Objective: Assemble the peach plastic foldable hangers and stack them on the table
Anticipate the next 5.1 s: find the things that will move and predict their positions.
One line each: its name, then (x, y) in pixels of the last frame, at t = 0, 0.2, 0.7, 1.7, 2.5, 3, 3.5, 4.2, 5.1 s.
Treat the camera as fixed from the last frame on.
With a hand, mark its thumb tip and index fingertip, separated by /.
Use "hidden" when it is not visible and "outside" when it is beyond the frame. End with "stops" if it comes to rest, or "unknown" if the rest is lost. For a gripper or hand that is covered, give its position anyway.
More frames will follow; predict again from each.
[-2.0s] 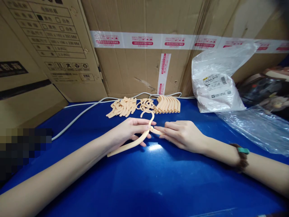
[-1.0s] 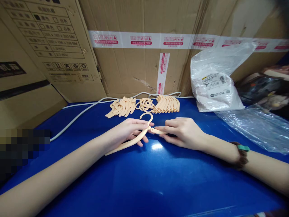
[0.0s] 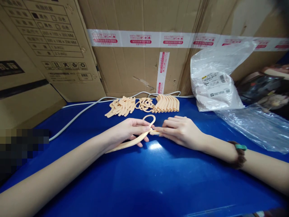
peach foldable hanger with hook: (142, 136) (142, 136) (142, 135) (143, 136) (144, 136) (144, 135) (145, 136) (150, 128) (153, 131)
peach curved hanger arm: (156, 133) (156, 132) (156, 131) (157, 132) (157, 132) (157, 132) (158, 133) (161, 124) (160, 113)
left hand: (153, 129)/(155, 128) (153, 129)/(155, 127) (151, 128)/(152, 127) (154, 127)/(156, 126) (153, 128)/(156, 125) (154, 128)/(156, 126) (154, 130)/(157, 128) (152, 131)/(151, 127) (155, 136)/(153, 131)
right hand: (161, 134)/(154, 129) (160, 134)/(154, 129) (161, 135)/(154, 129) (162, 136)/(156, 133) (162, 137)/(157, 136) (161, 137)/(159, 136) (162, 137)/(156, 133) (163, 128)/(161, 122) (162, 131)/(156, 123)

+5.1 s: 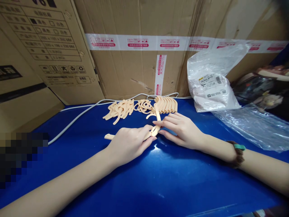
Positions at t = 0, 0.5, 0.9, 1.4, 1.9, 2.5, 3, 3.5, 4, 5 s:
peach foldable hanger with hook: (152, 133) (165, 141) (167, 140) (167, 139) (167, 140) (167, 140) (167, 140) (166, 140) (157, 143) (155, 142)
peach curved hanger arm: (158, 115) (154, 114) (155, 119) (155, 121) (154, 123) (154, 124) stops
left hand: (154, 138)/(151, 133) (159, 149)/(156, 144) (156, 144)/(154, 140) (156, 143)/(152, 142) (156, 144)/(151, 145) (155, 145)/(151, 145) (155, 145)/(151, 144) (136, 120)/(138, 121) (116, 108)/(115, 109) (119, 107)/(116, 112)
right hand: (160, 133)/(154, 125) (165, 128)/(164, 130) (168, 124)/(163, 127) (168, 124)/(163, 127) (167, 125)/(162, 128) (166, 124)/(162, 127) (165, 124)/(163, 127) (165, 124)/(163, 126) (160, 144)/(155, 139) (157, 147)/(153, 139)

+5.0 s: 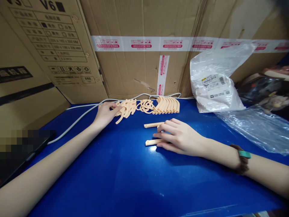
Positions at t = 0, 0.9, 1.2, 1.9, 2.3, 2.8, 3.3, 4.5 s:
peach foldable hanger with hook: (157, 141) (164, 128) (164, 128) (163, 127) (164, 126) (165, 123) (165, 122) (162, 125)
peach curved hanger arm: (155, 124) (164, 118) (165, 117) (164, 117) (165, 116) (167, 113) (167, 111) (164, 115)
small peach hanger end piece: (117, 107) (139, 115) (136, 117) (136, 118) (139, 120) (139, 126) (142, 133) (145, 137)
left hand: (122, 106)/(119, 111) (138, 116)/(137, 117) (135, 118)/(134, 114) (136, 119)/(134, 115) (138, 121)/(139, 116) (140, 129)/(139, 130) (146, 138)/(140, 139) (148, 139)/(138, 141)
right hand: (158, 145)/(155, 138) (159, 143)/(160, 141) (159, 142)/(160, 140) (159, 141)/(160, 139) (158, 140)/(159, 137) (160, 138)/(154, 132) (160, 140)/(155, 132) (158, 140)/(153, 135)

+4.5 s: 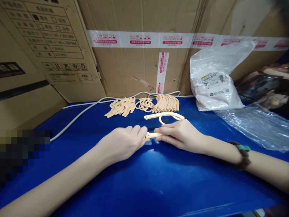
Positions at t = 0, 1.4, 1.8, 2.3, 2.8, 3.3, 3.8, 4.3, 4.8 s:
peach foldable hanger with hook: (163, 123) (161, 125) (159, 125) (158, 133) (166, 128) (173, 139) (176, 133) (167, 140) (165, 140)
peach curved hanger arm: (164, 113) (163, 115) (160, 115) (162, 106) (177, 112) (183, 118) (172, 112) (158, 125) (156, 122)
small peach hanger end piece: (145, 136) (142, 141) (140, 147) (136, 138) (134, 135) (139, 142) (135, 145) (135, 145) (135, 142)
left hand: (148, 138)/(138, 140) (145, 142)/(138, 146) (144, 148)/(137, 151) (139, 139)/(139, 138) (137, 136)/(137, 136) (140, 145)/(141, 146) (146, 144)/(145, 147) (140, 145)/(142, 147) (131, 146)/(136, 148)
right hand: (159, 139)/(153, 133) (157, 141)/(152, 137) (157, 145)/(153, 141) (162, 134)/(161, 130) (171, 109)/(176, 110) (172, 111)/(173, 111) (181, 105)/(182, 112) (167, 128)/(169, 126) (169, 125)/(165, 129)

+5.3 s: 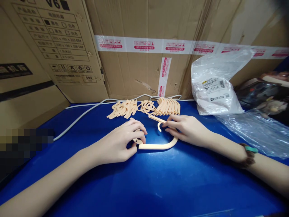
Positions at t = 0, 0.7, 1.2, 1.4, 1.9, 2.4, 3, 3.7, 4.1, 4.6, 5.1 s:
peach foldable hanger with hook: (164, 146) (163, 146) (164, 146) (164, 147) (163, 146) (162, 146) (155, 150) (143, 158) (139, 134) (138, 131) (138, 131)
peach curved hanger arm: (159, 120) (163, 119) (165, 118) (165, 118) (166, 119) (164, 119) (160, 129) (157, 148) (142, 143) stops
small peach hanger end piece: (137, 141) (146, 132) (150, 135) (151, 137) (151, 138) (149, 143) (146, 134) (147, 134) (147, 134) (144, 127) (144, 127)
left hand: (134, 142)/(143, 149) (134, 138)/(146, 142) (144, 149)/(147, 141) (143, 148)/(149, 140) (141, 149)/(149, 142) (141, 147)/(151, 143) (142, 135)/(141, 134) (146, 141)/(147, 129) (143, 132)/(146, 129) (137, 123)/(136, 123) (129, 116)/(123, 119)
right hand: (167, 130)/(164, 128) (166, 130)/(166, 128) (166, 129)/(164, 124) (166, 129)/(164, 124) (166, 128)/(164, 124) (166, 130)/(163, 126) (161, 147)/(160, 138) (158, 150)/(157, 140) (161, 140)/(155, 132) (162, 143)/(157, 137) (166, 134)/(169, 140)

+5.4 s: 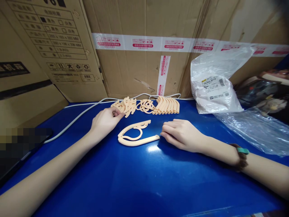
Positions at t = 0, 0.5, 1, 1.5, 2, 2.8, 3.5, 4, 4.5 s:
peach foldable hanger with hook: (135, 128) (135, 128) (135, 128) (147, 123) (147, 121) (148, 121) (149, 124) stops
peach curved hanger arm: (140, 142) (140, 142) (140, 142) (146, 140) (150, 133) (152, 133) (153, 134) (153, 136) (154, 137)
small peach hanger end piece: (122, 110) (152, 115) (166, 134) (166, 123) (161, 127) (163, 128) (162, 131) (166, 135) (167, 136)
left hand: (124, 114)/(120, 117) (150, 126)/(144, 136) (162, 154)/(158, 153) (153, 146)/(149, 142) (150, 134)/(149, 136) (151, 135)/(150, 137) (151, 138)/(155, 137) (151, 140)/(156, 137) (152, 141)/(158, 137)
right hand: (162, 135)/(167, 138) (163, 128)/(162, 127) (161, 128)/(161, 131) (166, 124)/(165, 128) (161, 128)/(163, 135) (159, 133)/(160, 138) (160, 135)/(159, 135) (161, 137)/(159, 135) (161, 138)/(159, 135)

